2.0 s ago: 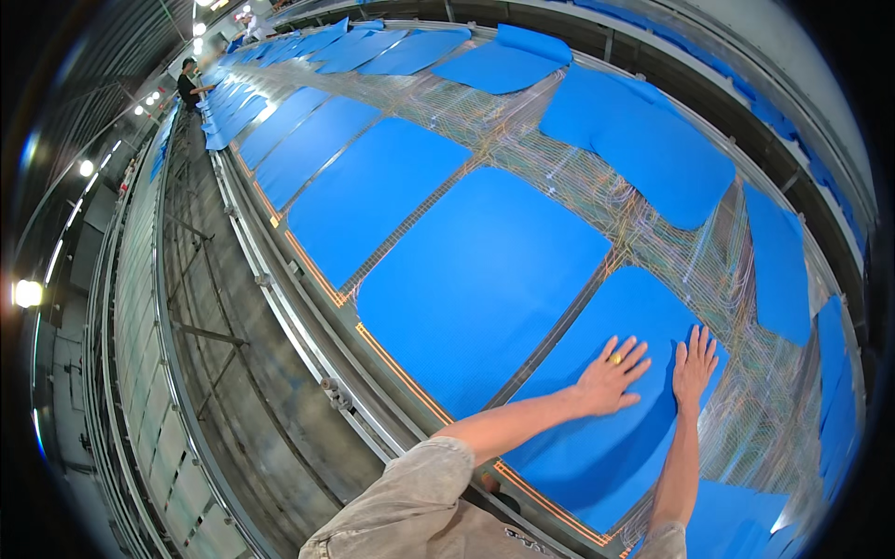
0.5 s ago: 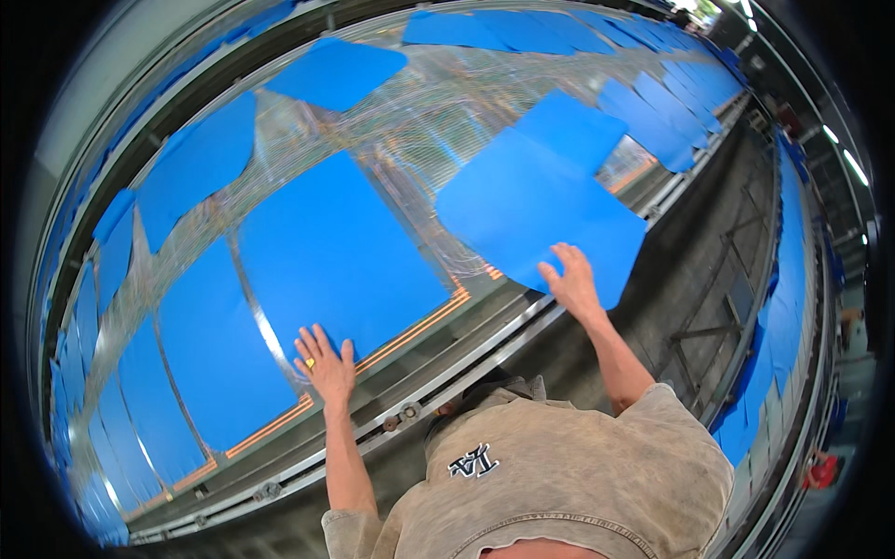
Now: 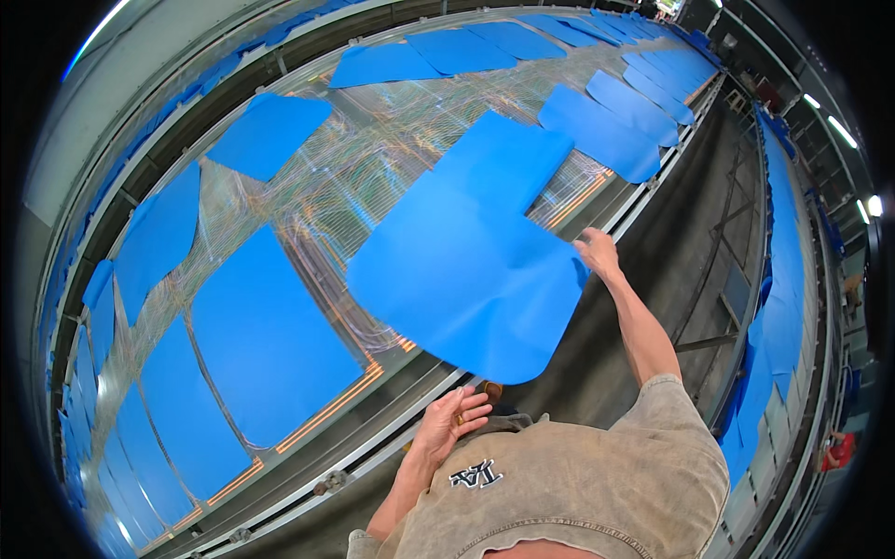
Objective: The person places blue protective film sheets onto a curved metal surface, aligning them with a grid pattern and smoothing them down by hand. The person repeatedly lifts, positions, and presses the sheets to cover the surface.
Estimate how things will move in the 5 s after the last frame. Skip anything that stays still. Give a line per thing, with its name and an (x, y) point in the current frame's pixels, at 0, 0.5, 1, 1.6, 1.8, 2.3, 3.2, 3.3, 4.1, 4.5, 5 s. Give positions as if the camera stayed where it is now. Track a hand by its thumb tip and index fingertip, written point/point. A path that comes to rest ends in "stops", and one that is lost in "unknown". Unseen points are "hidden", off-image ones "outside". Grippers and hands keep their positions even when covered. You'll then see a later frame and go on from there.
blue film sheet with rounded corners: (461, 279) (487, 254) (472, 260) (376, 186) (335, 119) (371, 206) (377, 230) stops
left hand: (459, 387)/(475, 389) (468, 359)/(475, 364) (308, 363)/(320, 342) (230, 159)/(238, 161) (205, 144)/(211, 149) (339, 288)/(345, 297) (370, 334)/(379, 344) (371, 334)/(379, 345) (378, 345)/(383, 356) stops
right hand: (574, 243)/(584, 233) (548, 240)/(557, 243) (619, 144)/(611, 144) (429, 39)/(428, 46) (431, 16)/(428, 19) (473, 197)/(478, 199) (493, 242)/(502, 243) stops

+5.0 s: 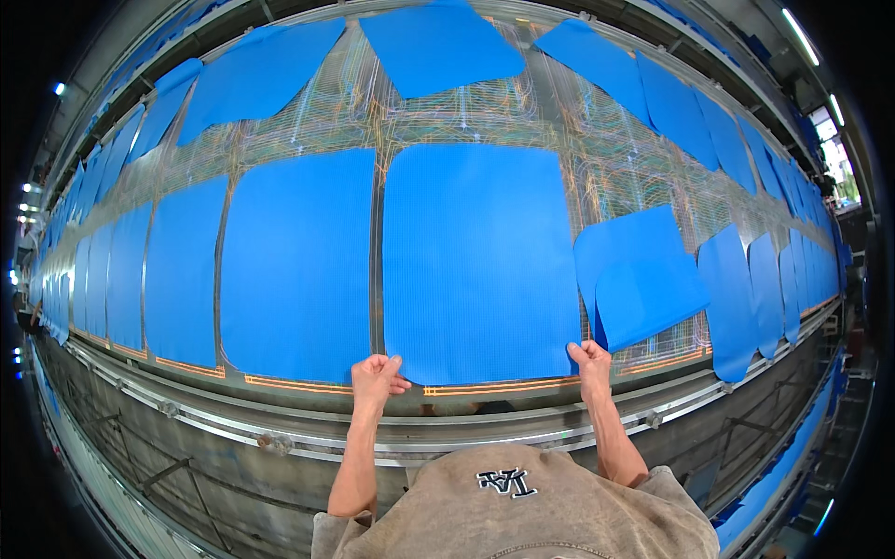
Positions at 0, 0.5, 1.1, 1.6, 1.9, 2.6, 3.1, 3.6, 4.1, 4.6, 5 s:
right hand: (571, 346)/(574, 354) (579, 344)/(580, 349) (576, 345)/(580, 353) (578, 348)/(584, 356) (580, 349)/(585, 356) (578, 351)/(584, 359) (579, 353)/(584, 360) (464, 296)/(488, 254) (409, 269)/(406, 229) (402, 202)/(400, 170) (452, 207)/(445, 176)

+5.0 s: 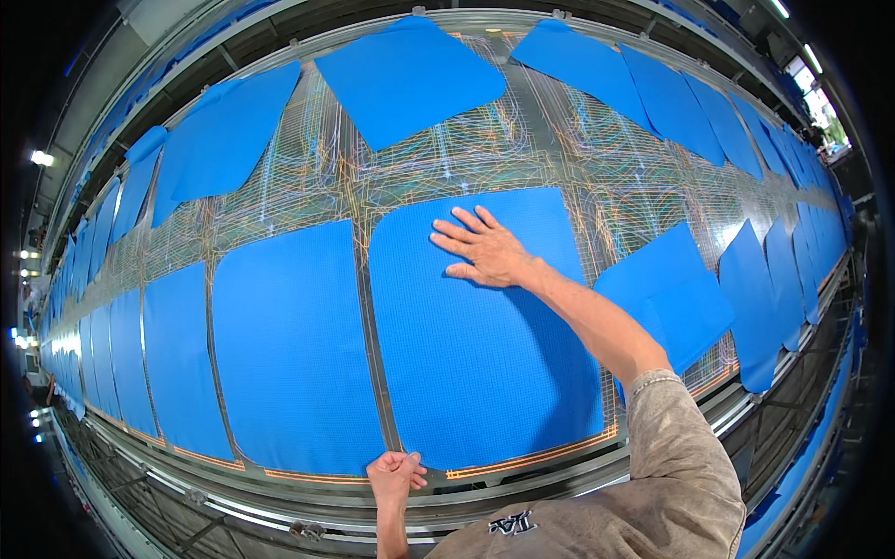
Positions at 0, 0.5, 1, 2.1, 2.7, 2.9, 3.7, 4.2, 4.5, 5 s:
blue film sheet with rounded corners: (668, 298) (668, 298) (668, 298) (668, 298) (662, 308) (684, 319) (673, 352) (750, 368) (832, 335) (747, 249)
left hand: (414, 452)/(413, 460) (410, 454)/(411, 460) (470, 408)/(447, 376) (485, 441)/(466, 421) (597, 375)/(593, 376) (613, 379)/(612, 381) (630, 432)/(627, 438) (697, 438)/(694, 446) unknown
right hand: (448, 272)/(436, 235) (465, 257)/(466, 216) (484, 342)/(509, 301) (656, 396)/(658, 381) (722, 296)/(715, 291) (744, 307)/(734, 305) (743, 354)/(735, 355) (793, 330)/(790, 332) (870, 294)/(865, 285) (836, 187)/(825, 181)

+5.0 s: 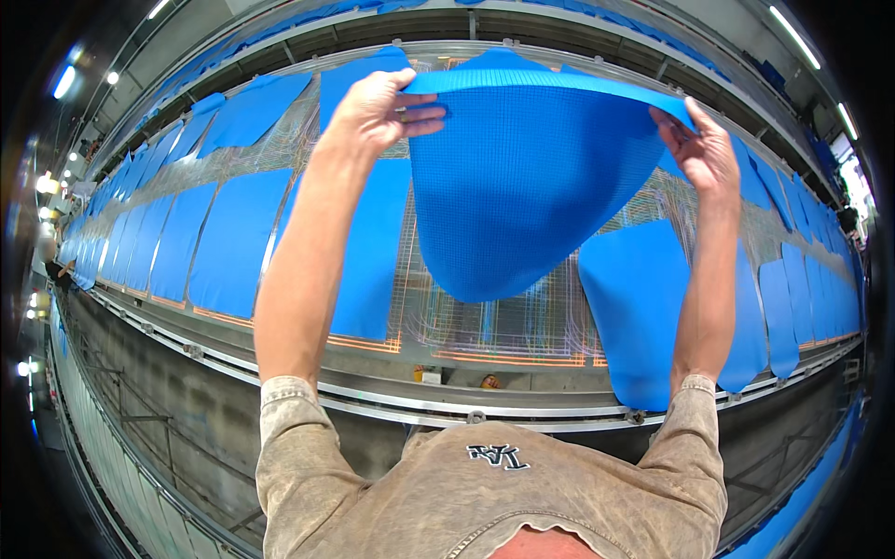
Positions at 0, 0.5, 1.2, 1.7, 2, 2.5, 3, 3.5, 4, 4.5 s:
blue film sheet with rounded corners: (524, 175) (538, 138) (498, 246) (497, 252) (497, 254) (496, 254) (500, 258) stops
left hand: (420, 66)/(427, 77) (423, 110)/(436, 111) (421, 300)/(417, 312) (423, 322)/(422, 331) (422, 325)/(421, 334) (421, 327)/(418, 337) (417, 330)/(413, 340) (414, 334)/(412, 342) (411, 340)/(408, 347) (410, 343)/(407, 348)
right hand: (690, 99)/(679, 103) (681, 168)/(675, 161) (576, 333)/(571, 333) (577, 343)/(576, 350) (578, 346)/(581, 352) (577, 346)/(581, 353) (575, 347)/(575, 355) (576, 352)/(575, 359) (574, 359)/(573, 364) (573, 362)/(573, 366)

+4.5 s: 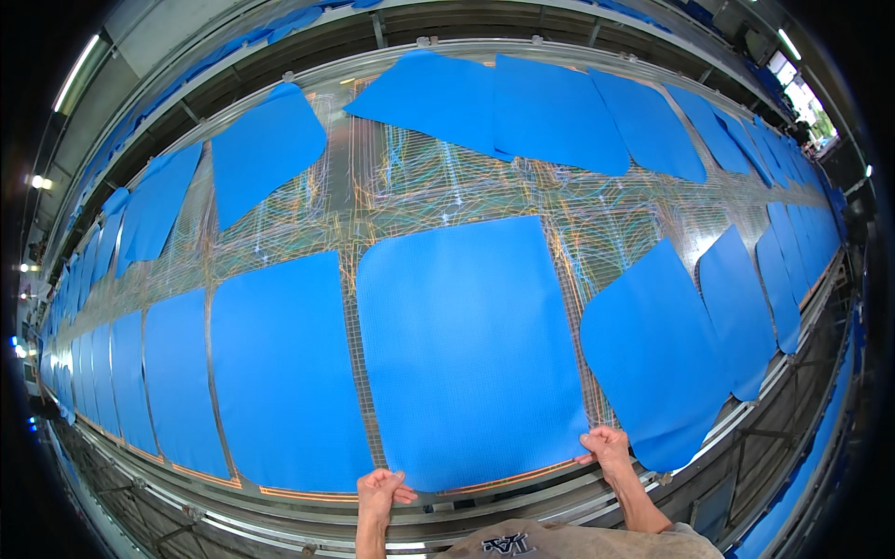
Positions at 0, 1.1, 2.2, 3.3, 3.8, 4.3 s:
right hand: (583, 437)/(583, 440) (587, 427)/(590, 429) (585, 383)/(587, 376) (524, 224)/(529, 226) stops

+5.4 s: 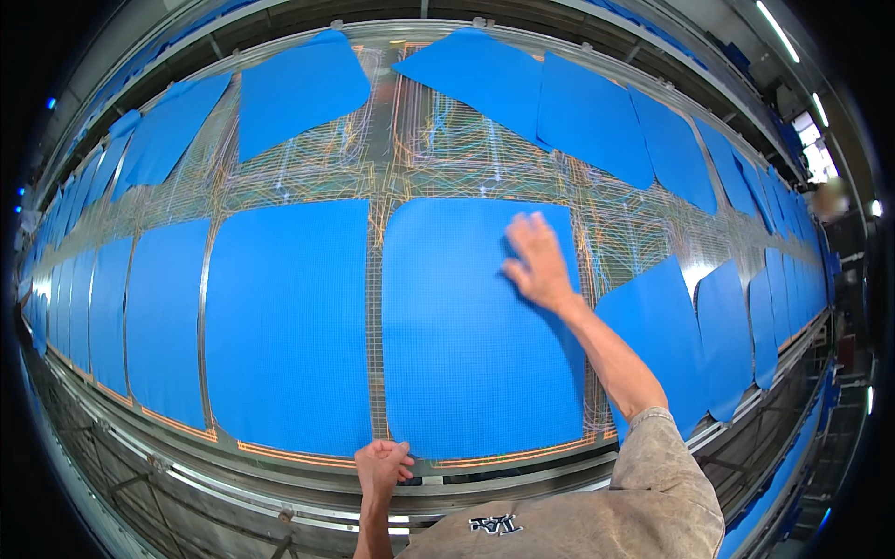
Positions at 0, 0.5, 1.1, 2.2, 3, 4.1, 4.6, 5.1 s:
left hand: (404, 442)/(401, 451) (404, 443)/(400, 451) (409, 443)/(407, 450) (413, 442)/(413, 447) (380, 441)/(374, 433) (480, 450)/(479, 411) (483, 437)/(486, 395) (468, 425)/(479, 383)
right hand: (508, 263)/(513, 228) (469, 243)/(471, 209) (432, 258)/(445, 218) unknown

